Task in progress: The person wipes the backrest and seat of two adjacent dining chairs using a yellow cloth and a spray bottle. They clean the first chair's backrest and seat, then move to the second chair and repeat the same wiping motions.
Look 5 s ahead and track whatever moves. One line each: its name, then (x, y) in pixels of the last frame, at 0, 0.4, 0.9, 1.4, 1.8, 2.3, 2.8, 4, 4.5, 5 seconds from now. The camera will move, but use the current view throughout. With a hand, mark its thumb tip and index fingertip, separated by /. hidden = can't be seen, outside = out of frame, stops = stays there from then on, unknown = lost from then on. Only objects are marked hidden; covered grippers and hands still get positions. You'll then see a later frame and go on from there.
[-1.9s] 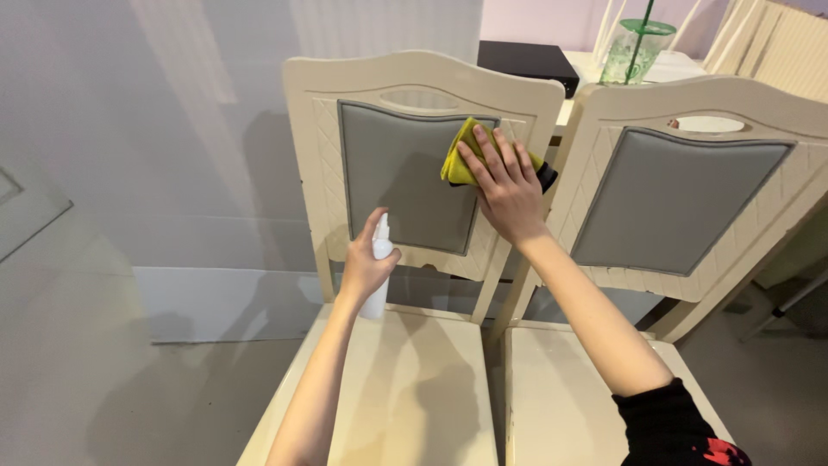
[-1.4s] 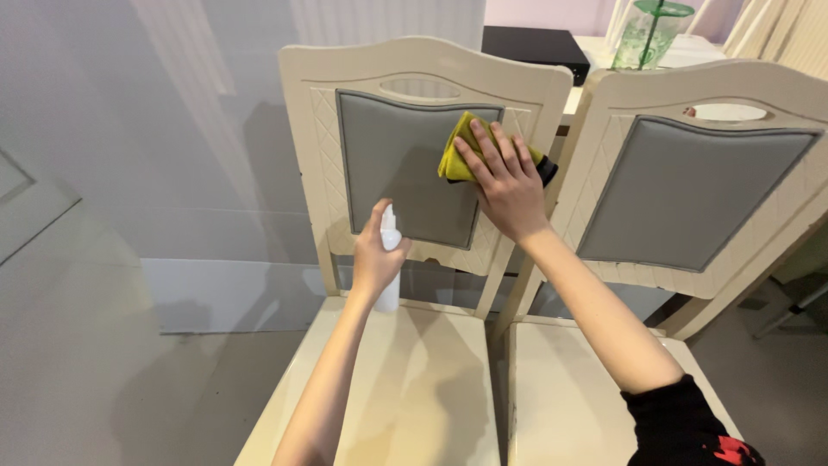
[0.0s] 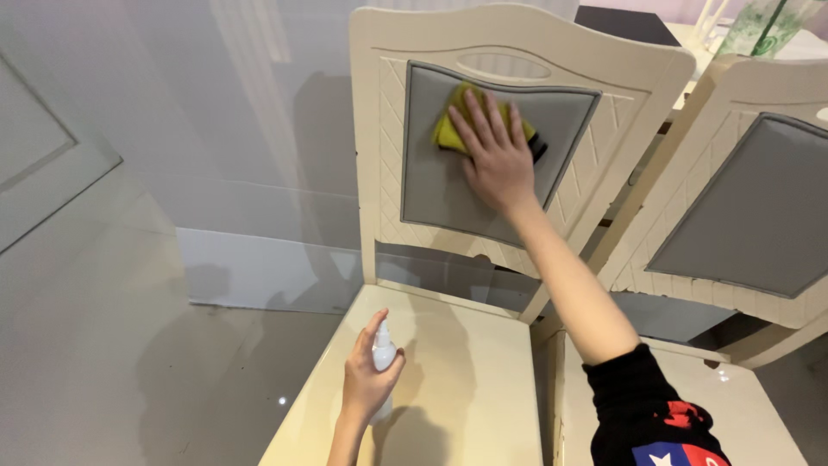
yellow cloth with black trim: (481, 124) (473, 210) (482, 105) (473, 220) (485, 139) (458, 232) (484, 127) (512, 208) (532, 64) (549, 80)
right hand: (461, 158)/(452, 111) (459, 231)/(442, 199) (461, 137)/(454, 90) (463, 242)/(443, 212) (470, 170)/(454, 128) (455, 253)/(426, 228) (467, 162)/(449, 121) (499, 228)/(477, 194) (506, 93)/(501, 37) (538, 98)/(517, 57)

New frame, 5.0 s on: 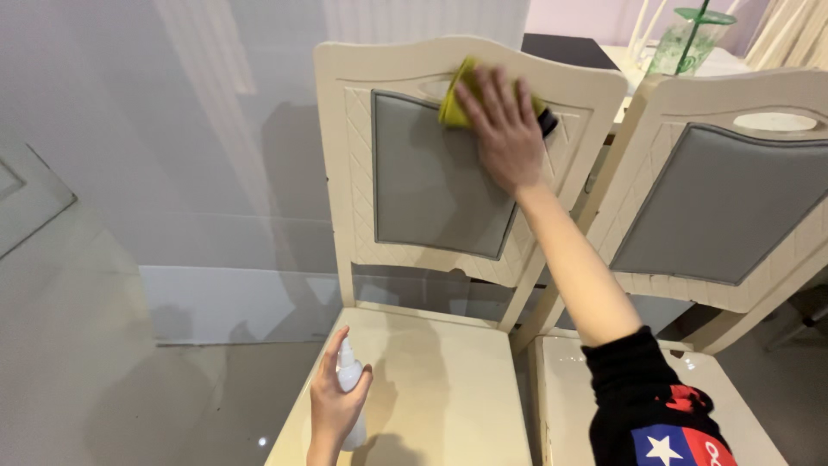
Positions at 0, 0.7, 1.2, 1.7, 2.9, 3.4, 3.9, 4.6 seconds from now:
yellow cloth with black trim: (490, 100) (446, 54) (491, 55) (507, 80) (565, 111) (563, 116) (561, 125) (558, 132)
left hand: (367, 370)/(343, 328) (368, 373)/(346, 331) (369, 375)/(347, 334) (372, 375)/(352, 333) (372, 375)/(350, 333) (377, 377)/(358, 335) stops
right hand: (483, 116)/(459, 81) (419, 88)/(414, 34) (456, 77)/(461, 22) (476, 109)/(480, 51) (536, 134)/(552, 84) (535, 141)/(555, 91) (535, 150)/(555, 103) (532, 158)/(552, 111)

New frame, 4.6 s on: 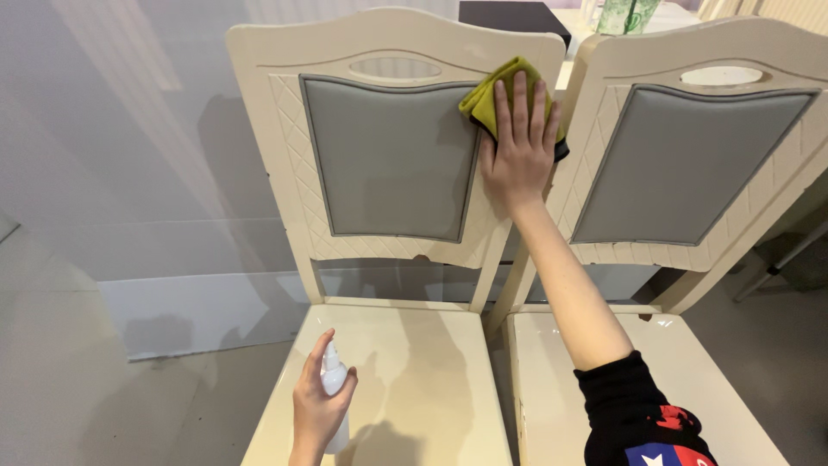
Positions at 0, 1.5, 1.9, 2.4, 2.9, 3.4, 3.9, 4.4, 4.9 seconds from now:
yellow cloth with black trim: (511, 105) (483, 159) (484, 116) (476, 175) (480, 139) (483, 193) (463, 166) (485, 178) (481, 189)
white spray bottle: (335, 393) (390, 397) (384, 409) (361, 421) (373, 407) (368, 405) (374, 410) (374, 406) (380, 394)
left hand: (352, 371)/(328, 331) (411, 380)/(396, 332) (404, 388)/(386, 340) (383, 397)/(362, 350) (394, 385)/(371, 339) (386, 391)/(366, 345) (392, 389)/(372, 344) (392, 388)/(372, 344) (399, 378)/(383, 334)
right hand: (489, 134)/(502, 83) (464, 187)/(451, 147) (460, 150)/(453, 102) (460, 198)/(445, 162) (458, 174)/(449, 129) (467, 212)/(452, 180) (449, 193)/(439, 153) (467, 197)/(454, 164) (467, 208)/(461, 175)

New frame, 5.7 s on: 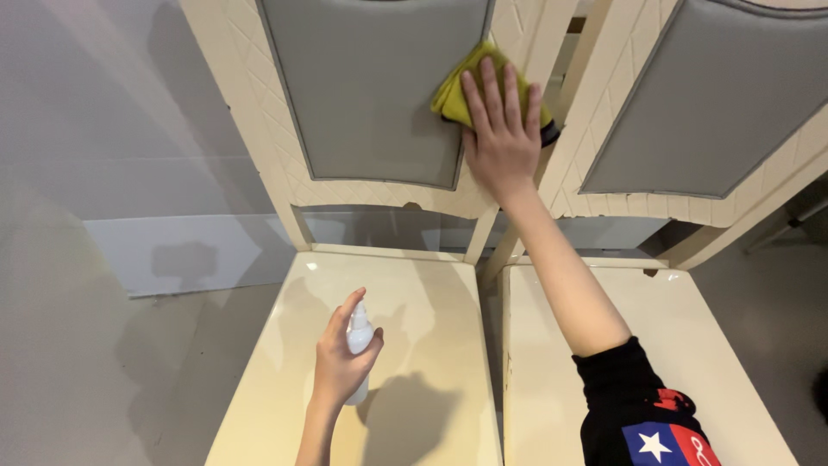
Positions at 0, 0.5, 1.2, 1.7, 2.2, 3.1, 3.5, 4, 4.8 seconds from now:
yellow cloth with black trim: (489, 93) (476, 169) (470, 187) (487, 150) (482, 203) (488, 198) (493, 251) (492, 262) (488, 275)
white spray bottle: (360, 351) (358, 352) (354, 351) (354, 352) (355, 353) (366, 357) (365, 357) (366, 360) (374, 362)
left hand: (380, 333)/(361, 289) (379, 334)/(357, 291) (375, 335)/(354, 292) (376, 335)/(354, 292) (376, 336)/(355, 294) (388, 344)/(372, 299) (388, 346)/(372, 300) (387, 347)/(374, 301) (395, 352)/(383, 306)
right hand: (471, 116)/(468, 73) (459, 186)/(452, 155) (454, 204)/(444, 173) (474, 169)/(467, 134) (474, 214)/(463, 187) (485, 217)/(470, 187) (501, 265)/(466, 240) (495, 281)/(465, 256) (468, 293)/(462, 265)

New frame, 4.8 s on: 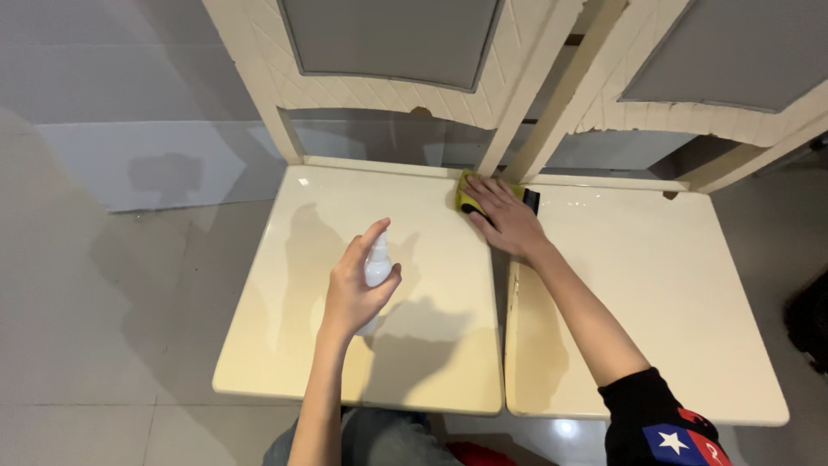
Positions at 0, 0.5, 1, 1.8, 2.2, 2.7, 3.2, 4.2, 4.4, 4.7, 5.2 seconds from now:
yellow cloth with black trim: (492, 197) (482, 241) (473, 200) (460, 184) (478, 201) (476, 195) (480, 237) (475, 231) (465, 204) (452, 173) (459, 177)
white spray bottle: (375, 280) (376, 279) (370, 282) (365, 277) (361, 279) (361, 281) (395, 243) (406, 228) (376, 253) (342, 265) (331, 268)
left hand: (397, 270)/(385, 222) (399, 269)/(388, 220) (392, 271)/(380, 222) (387, 268)/(374, 219) (383, 268)/(368, 220) (382, 271)/(368, 222) (416, 237)/(416, 183) (425, 220)/(422, 170) (395, 245)/(384, 191) (362, 256)/(340, 208) (352, 253)/(326, 206)
right hand: (470, 215)/(465, 186) (464, 257)/(454, 232) (453, 208)/(451, 183) (434, 181)/(440, 166) (453, 196)/(466, 173) (451, 198)/(457, 174) (454, 240)/(463, 212) (451, 233)/(459, 206) (441, 206)/(449, 181) (428, 171)/(434, 159) (436, 175)/(441, 157)

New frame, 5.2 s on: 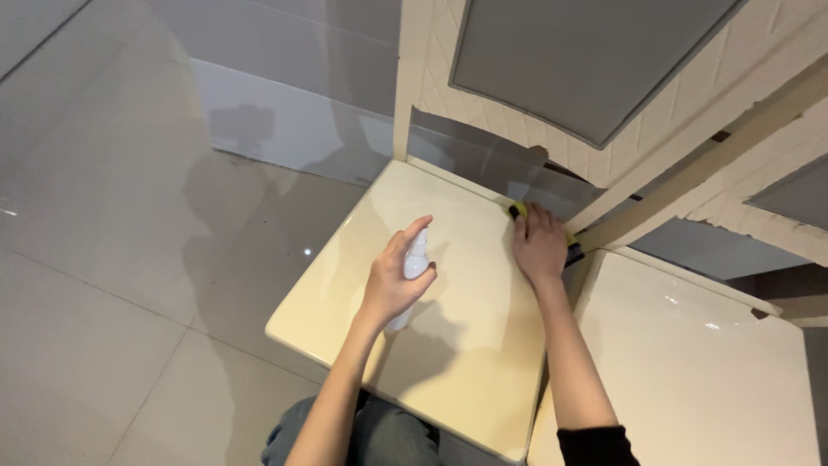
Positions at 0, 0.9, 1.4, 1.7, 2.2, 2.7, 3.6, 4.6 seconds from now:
yellow cloth with black trim: (542, 230) (525, 209) (514, 238) (511, 206) (492, 227) (481, 206) (455, 204) (449, 177)
white spray bottle: (410, 276) (404, 272) (404, 272) (400, 273) (377, 272) (362, 269) stops
left hand: (432, 268)/(427, 219) (427, 266)/(423, 214) (427, 264)/(421, 211) (423, 264)/(416, 211) (400, 265)/(394, 209) (382, 262)/(377, 205) stops
right hand: (521, 220)/(530, 205) (505, 198)/(510, 191) (489, 234)/(497, 209) (489, 196)/(496, 187) (467, 227)/(473, 202) (454, 203)/(461, 178) (429, 206)/(432, 181) (424, 174)/(430, 155)

